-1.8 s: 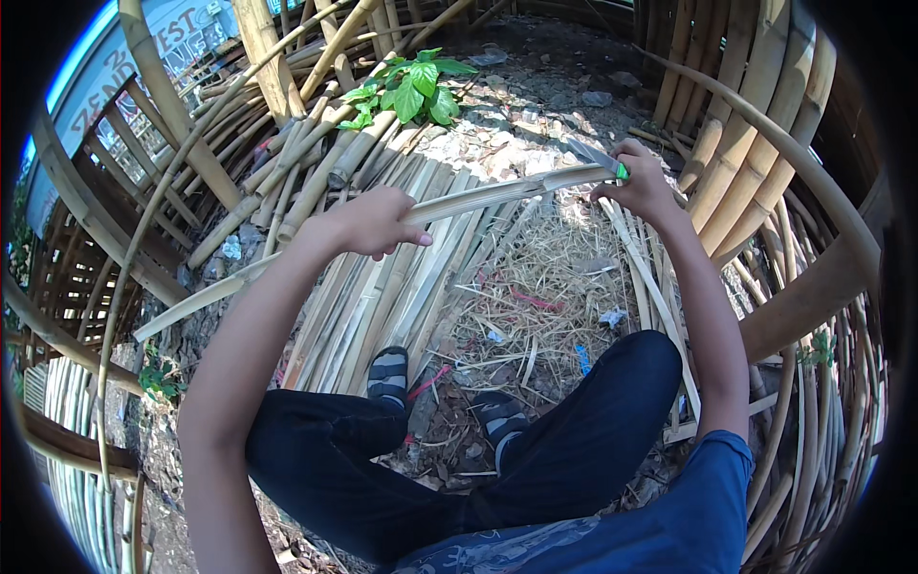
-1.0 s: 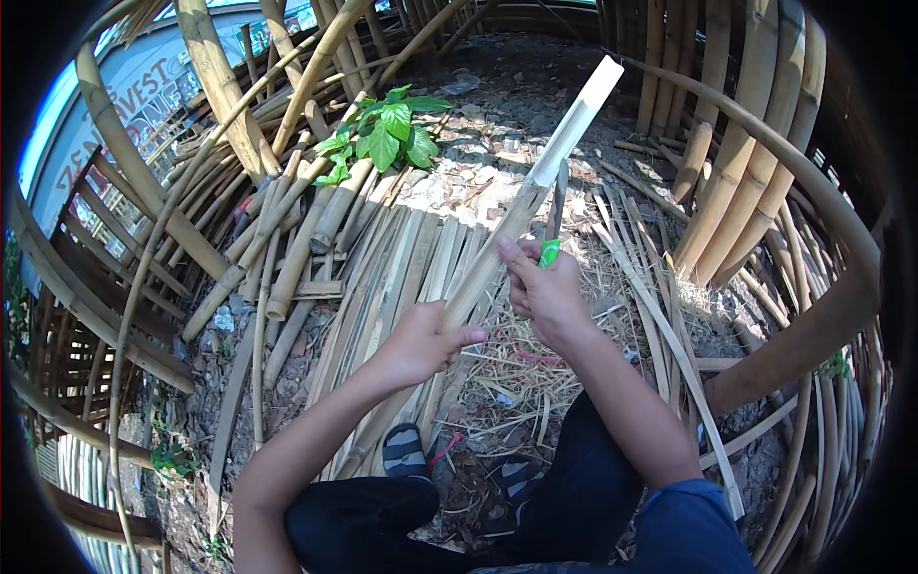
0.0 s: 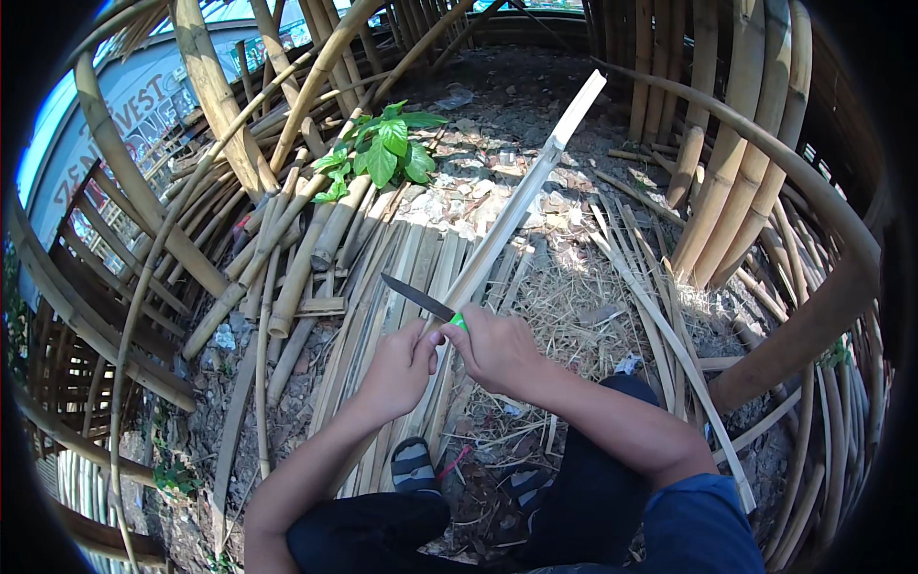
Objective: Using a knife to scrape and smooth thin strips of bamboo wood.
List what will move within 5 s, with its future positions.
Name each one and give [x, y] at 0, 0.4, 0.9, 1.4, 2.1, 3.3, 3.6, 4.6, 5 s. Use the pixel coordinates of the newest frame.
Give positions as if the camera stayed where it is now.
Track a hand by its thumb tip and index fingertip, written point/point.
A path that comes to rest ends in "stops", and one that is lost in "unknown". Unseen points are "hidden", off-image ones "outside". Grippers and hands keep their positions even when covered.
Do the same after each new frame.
long split bamboo strip: [462, 291] [454, 295] [435, 302] [431, 304] [446, 334] [451, 348] [454, 351] [437, 346] [436, 351]
knife with green handle: [435, 307] [427, 311] [500, 256] [510, 248] [512, 269] [528, 264] [551, 261] [515, 274] [458, 363]
left hand: [436, 333]/[432, 350] [421, 335]/[416, 354] [404, 347]/[398, 370] [401, 353]/[393, 376] [407, 380]/[398, 400] [405, 396]/[397, 415] [407, 399]/[398, 418] [394, 400]/[387, 422] [395, 397]/[388, 418]
right hand: [450, 324]/[470, 323] [440, 329]/[471, 321] [499, 281]/[529, 279] [513, 268]/[538, 274] [523, 282]/[549, 275] [537, 278]/[556, 286] [539, 293]/[562, 287] [519, 323]/[541, 317] [500, 355]/[522, 337]

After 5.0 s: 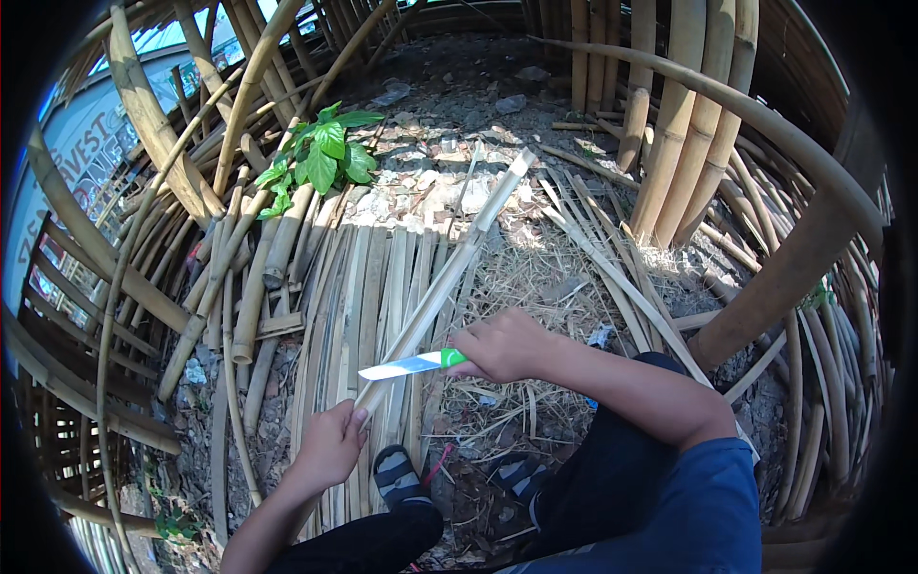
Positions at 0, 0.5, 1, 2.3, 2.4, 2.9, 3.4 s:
long split bamboo strip: [397, 353] [393, 350] [410, 326] [403, 326] [403, 326] [390, 324] [392, 331]
knife with green handle: [422, 363] [468, 266] [393, 366] [412, 340] [418, 338] [477, 240] [499, 216]
left hand: [362, 409]/[360, 431] [361, 407]/[361, 427] [375, 381]/[378, 405] [372, 380]/[365, 406] [371, 380]/[365, 407] [356, 390]/[355, 417] [358, 395]/[356, 420]
right hand: [464, 348]/[485, 325] [490, 285]/[508, 286] [415, 375]/[441, 360] [426, 354]/[459, 339] [429, 350]/[464, 336] [480, 267]/[512, 267] [506, 232]/[534, 238]

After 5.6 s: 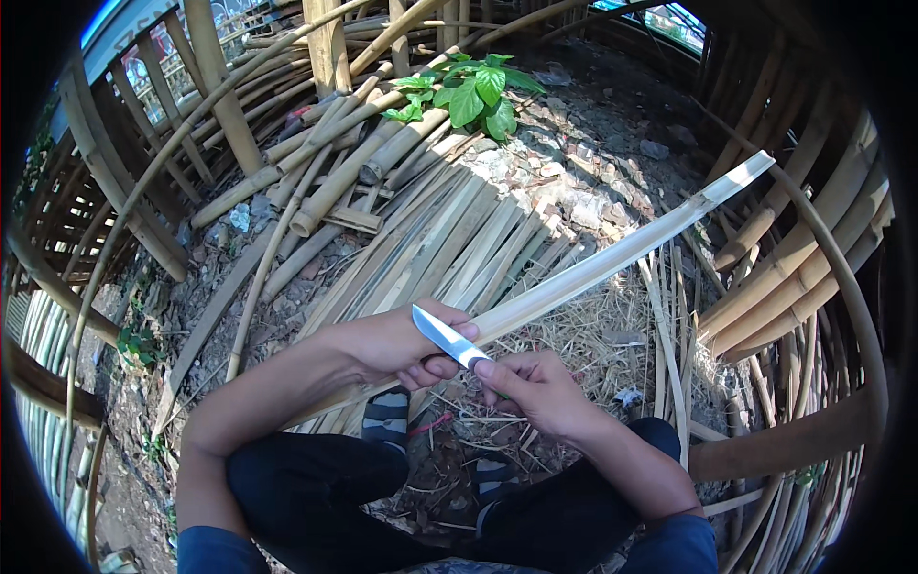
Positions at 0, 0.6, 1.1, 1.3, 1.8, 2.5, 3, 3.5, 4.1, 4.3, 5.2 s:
long split bamboo strip: [514, 313] [507, 303] [526, 311] [528, 321] [529, 319] [504, 308] [480, 307] [464, 310] [525, 334] [522, 339] [492, 313]
knife with green handle: [460, 349] [521, 314] [503, 339] [456, 363] [468, 363] [520, 339] [583, 312] [660, 275] [445, 379] [450, 382] [625, 275]
left hand: [478, 332]/[457, 352] [469, 320]/[450, 355] [473, 331]/[449, 366] [485, 331]/[458, 363] [478, 339]/[460, 369] [443, 333]/[423, 371] [409, 338]/[392, 376] [403, 336]/[384, 371] [473, 351]/[450, 383] [474, 357]/[455, 387] [419, 347]/[402, 381]
right hand: [480, 366]/[486, 405] [532, 330]/[534, 373] [515, 351]/[524, 397] [473, 372]/[487, 419] [488, 374]/[495, 410] [542, 349]/[546, 383] [596, 328]/[595, 359] [667, 284]/[639, 324] [463, 385]/[464, 424] [469, 389]/[472, 423] [632, 283]/[621, 317]

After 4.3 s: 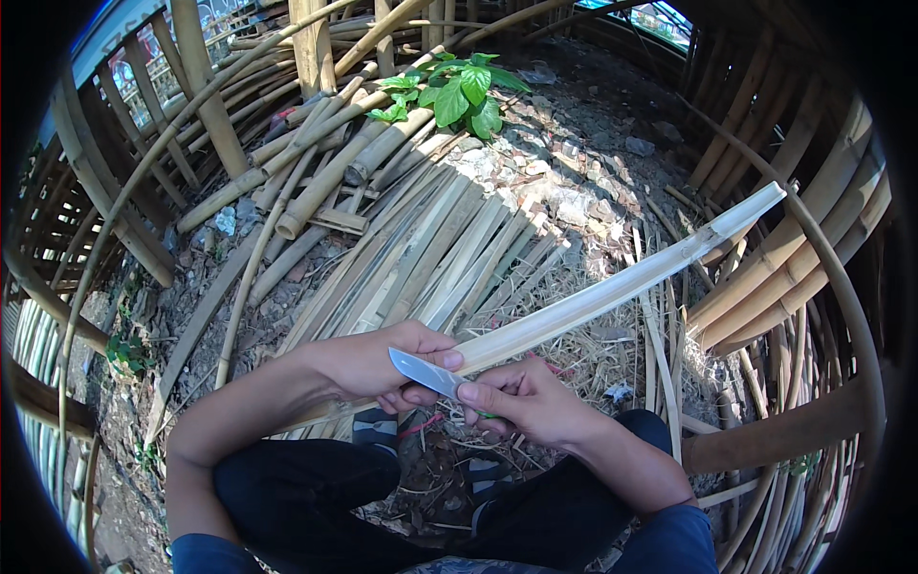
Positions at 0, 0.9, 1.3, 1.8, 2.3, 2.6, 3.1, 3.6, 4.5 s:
long split bamboo strip: [514, 337] [482, 312] [497, 330] [484, 322] [471, 320] [465, 326] [448, 309] [464, 321] [445, 336]
knife with green handle: [442, 382] [615, 271] [456, 359] [497, 343] [539, 323] [610, 284] [709, 266] [521, 320] [582, 307]
left hand: [465, 356]/[446, 387] [409, 348]/[393, 383] [436, 363]/[428, 388] [420, 358]/[412, 383] [403, 358]/[398, 384] [383, 369]/[378, 393] [357, 361]/[354, 385] [373, 370]/[362, 394] [352, 379]/[345, 403]
right hand: [461, 389]/[465, 423] [622, 279]/[612, 313] [467, 374]/[470, 407] [513, 355]/[510, 381] [555, 335]/[551, 360] [621, 293]/[614, 321] [708, 268]/[692, 290] [534, 328]/[532, 367] [577, 337]/[584, 346]

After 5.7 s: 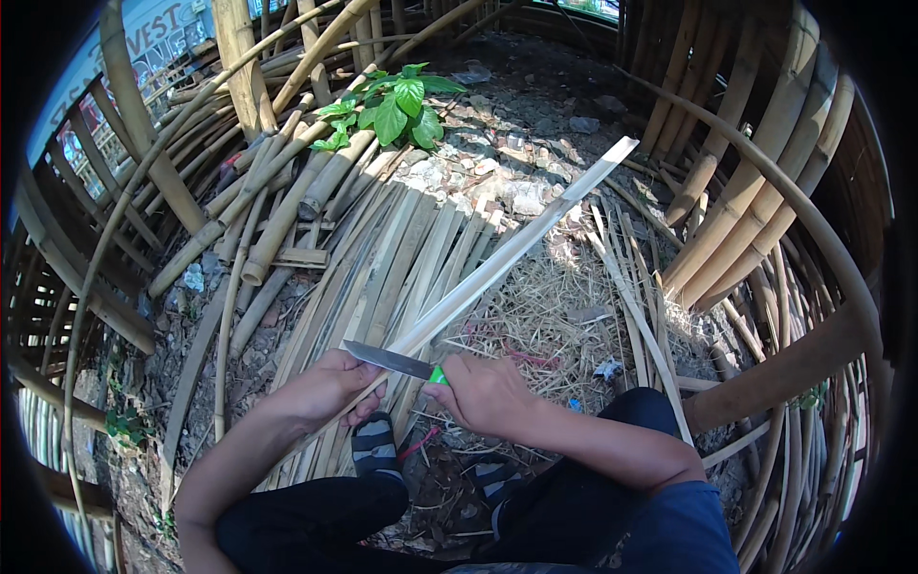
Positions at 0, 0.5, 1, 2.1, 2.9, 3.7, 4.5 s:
long split bamboo strip: [423, 330] [427, 319] [436, 332] [457, 320] [459, 331] [468, 324] [450, 311]
knife with green handle: [406, 364] [457, 310] [563, 230] [449, 333] [569, 247] [636, 229] [422, 329]
left hand: [379, 360]/[381, 389] [393, 340]/[392, 381] [393, 358]/[390, 396] [413, 356]/[408, 385] [429, 357]/[441, 362] [421, 359]/[411, 380] [418, 348]/[424, 355]
right hand: [428, 384]/[456, 372] [461, 338]/[497, 335] [563, 260]/[577, 276] [468, 357]/[498, 350] [539, 261]/[537, 290] [645, 249]/[608, 259] [437, 355]/[468, 350]

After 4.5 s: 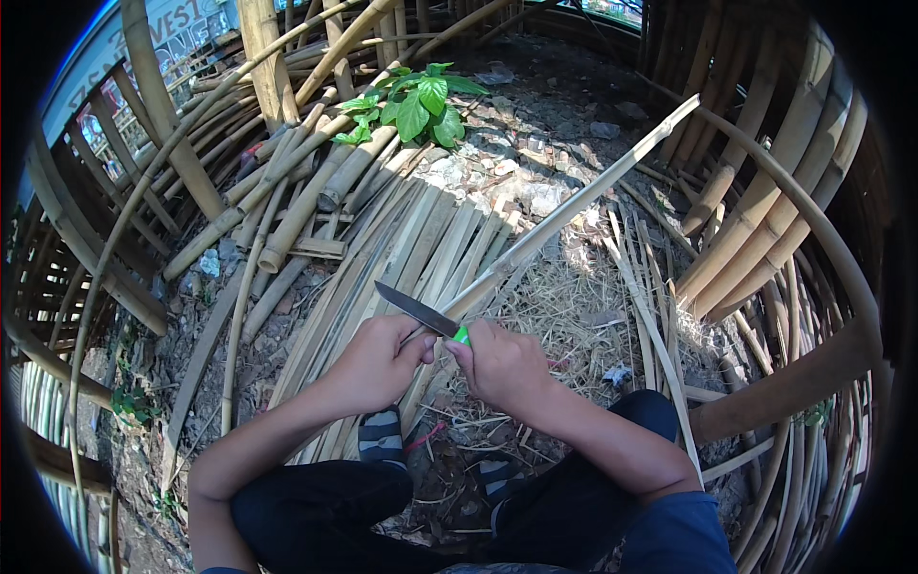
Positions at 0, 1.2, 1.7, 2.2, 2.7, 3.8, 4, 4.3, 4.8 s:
long split bamboo strip: [462, 303] [410, 325] [447, 306] [472, 313] [452, 305] [480, 310] [462, 304] [447, 299] [462, 301]
knife with green handle: [433, 319] [657, 225] [517, 260] [426, 339] [498, 293] [451, 346] [495, 320] [561, 263] [484, 307]
left hand: [429, 337]/[434, 345] [380, 357]/[381, 367] [417, 337]/[410, 360] [427, 355]/[428, 369] [414, 343]/[424, 357] [433, 352]/[440, 356] [419, 344]/[428, 354] [402, 342]/[411, 353] [415, 347]/[424, 349]
right hand: [447, 345]/[478, 342] [687, 243]/[679, 255] [504, 296]/[505, 303] [444, 356]/[450, 392] [507, 306]/[508, 342] [469, 352]/[475, 381] [510, 322]/[509, 352] [566, 276]/[556, 305] [492, 318]/[491, 350]

